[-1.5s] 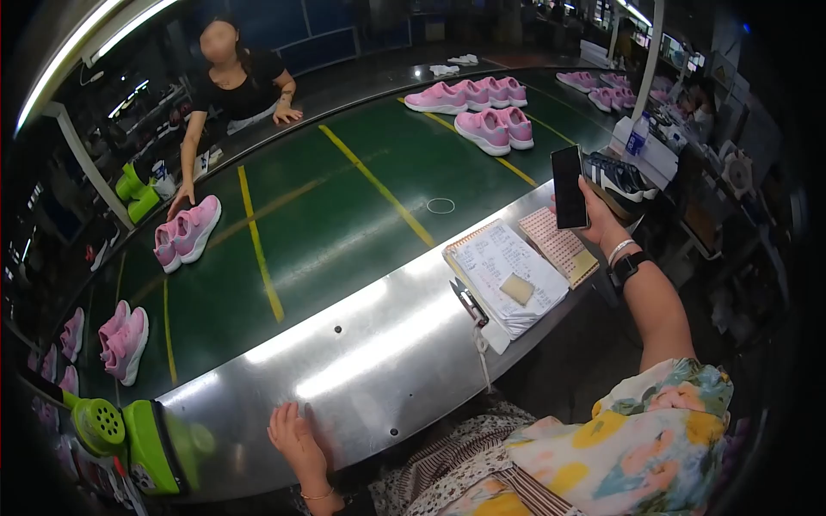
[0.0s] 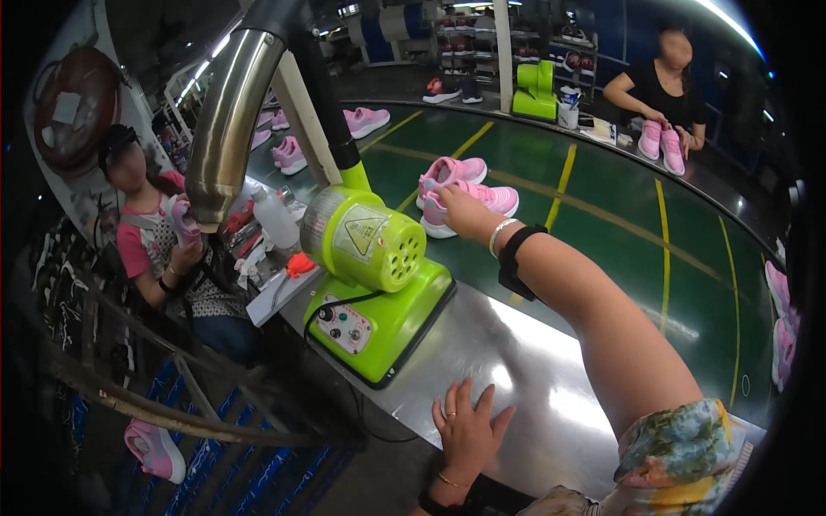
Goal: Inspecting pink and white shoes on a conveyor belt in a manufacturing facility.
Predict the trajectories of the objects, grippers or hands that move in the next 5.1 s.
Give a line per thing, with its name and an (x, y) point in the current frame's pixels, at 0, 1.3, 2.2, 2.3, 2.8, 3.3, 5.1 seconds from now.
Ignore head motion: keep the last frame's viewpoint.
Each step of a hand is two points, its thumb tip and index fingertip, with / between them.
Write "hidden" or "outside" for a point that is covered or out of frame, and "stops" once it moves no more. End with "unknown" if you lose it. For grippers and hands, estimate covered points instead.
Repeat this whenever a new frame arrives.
pink and white sneaker, left foot: (452, 174) (610, 469) (607, 452) (614, 464) (597, 491) (607, 491) (616, 462)
pink and white sneaker, right foot: (478, 205) (659, 465) (652, 441) (651, 441) (666, 459) (662, 464) (684, 464)
left hand: (510, 408)/(489, 391) (507, 389)/(488, 370) (586, 442)/(562, 404) (588, 451)/(570, 412) (558, 475)/(566, 443) (554, 488)/(567, 460) (558, 499)/(538, 450)
right hand: (441, 217)/(433, 193) (629, 474)/(630, 454) (651, 430)/(661, 392) (650, 433)/(659, 398) (667, 440)/(648, 427) (648, 452)/(634, 435) (623, 491)/(663, 442)

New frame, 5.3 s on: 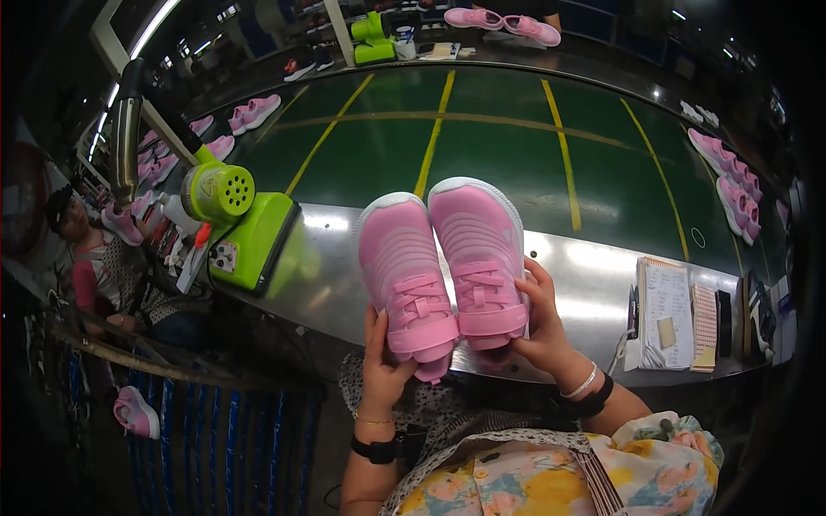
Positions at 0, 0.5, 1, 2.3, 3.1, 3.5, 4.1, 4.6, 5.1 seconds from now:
pink and white sneaker, left foot: (407, 283) (430, 279) (417, 305) (416, 290) (348, 276) (372, 267) (431, 148) (512, 144) (463, 131)
pink and white sneaker, right foot: (480, 263) (497, 263) (486, 291) (474, 280) (393, 256) (427, 256) (410, 228) (554, 138) (502, 123)
left hand: (418, 358)/(382, 311) (420, 344)/(404, 303) (382, 305)/(380, 290) (379, 293)/(390, 280) (395, 303)/(394, 283) (402, 302)/(398, 290) (390, 308)/(391, 301) (389, 310)/(389, 303) (403, 309)/(401, 303)
right hand: (504, 335)/(512, 281) (502, 331)/(504, 283) (519, 275)/(509, 260) (504, 267)/(483, 261) (448, 344)/(449, 308) (495, 301)/(493, 269) (547, 222)/(481, 224) (541, 203)/(552, 173) (456, 257)/(446, 217)

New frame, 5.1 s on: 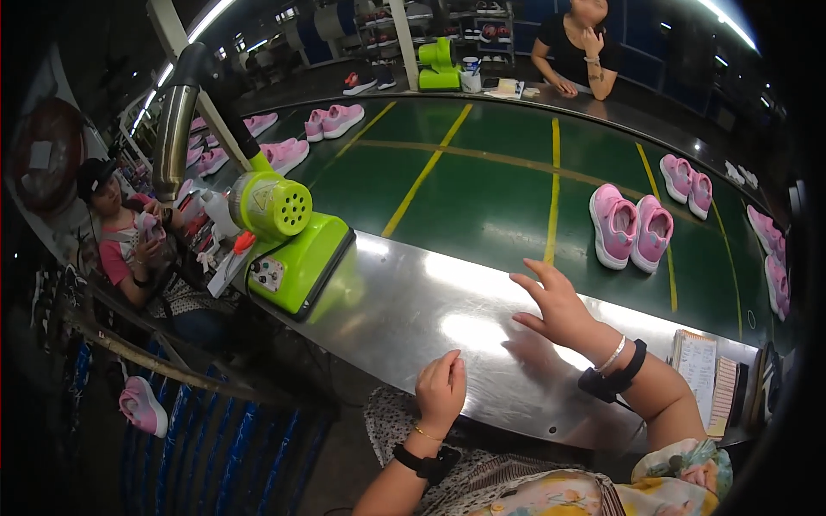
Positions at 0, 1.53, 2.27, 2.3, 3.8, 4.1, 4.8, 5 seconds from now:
left hand: (459, 361)/(457, 353) (467, 359)/(465, 352) (467, 351)/(465, 340) (467, 352)/(465, 341) (465, 355)/(465, 348) (454, 356)/(454, 351) (443, 351)/(444, 345) (440, 351)/(442, 345)
right hand: (520, 316)/(518, 275) (529, 334)/(552, 326) (530, 325)/(550, 320) (530, 327)/(550, 322) (532, 328)/(549, 326) (522, 327)/(538, 326) (515, 324)/(530, 319) (514, 324)/(528, 319)

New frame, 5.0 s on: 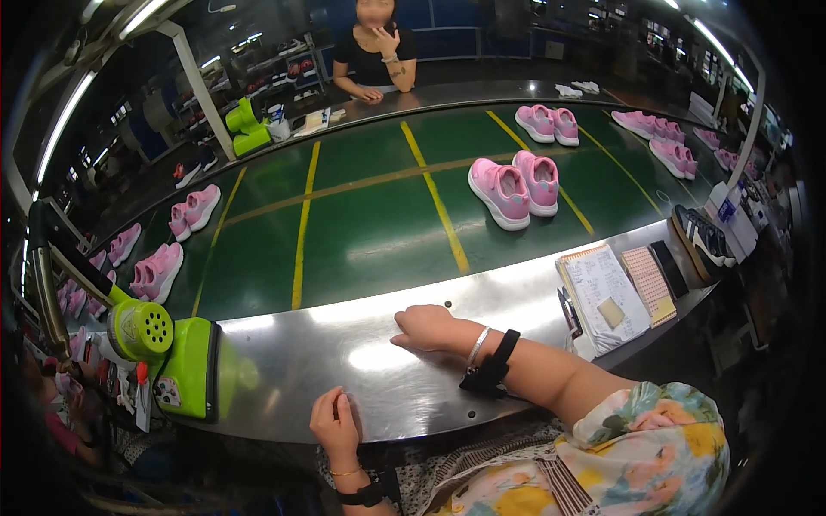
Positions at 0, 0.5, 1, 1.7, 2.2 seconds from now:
right hand: (394, 341)/(408, 328) (395, 342)/(406, 328) (390, 340)/(406, 329) (403, 298)/(414, 319) (400, 295)/(406, 305)

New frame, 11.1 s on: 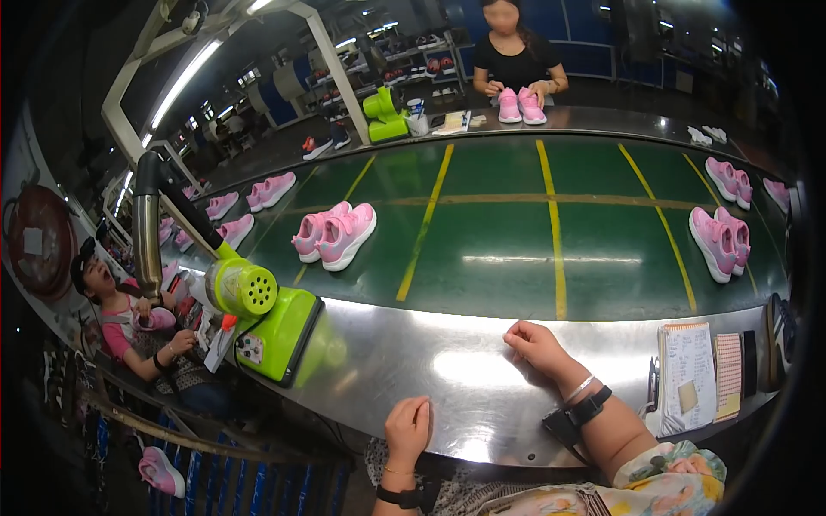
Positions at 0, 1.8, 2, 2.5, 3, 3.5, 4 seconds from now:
pair of pink and white sneakers: (333, 235) (333, 235) (333, 235) (333, 235) (333, 235) (346, 238) (364, 232)
left hand: (425, 404)/(425, 400) (427, 403)/(425, 399) (427, 403)/(425, 399) (425, 400)/(417, 388) (446, 397)/(437, 385) (455, 403)/(446, 390) (456, 403)/(444, 393)
right hand: (505, 337)/(507, 343) (503, 337)/(505, 342) (504, 337)/(505, 343) (507, 338)/(508, 342) (448, 326)/(452, 316) (355, 253)/(345, 226) (343, 254)/(357, 242)

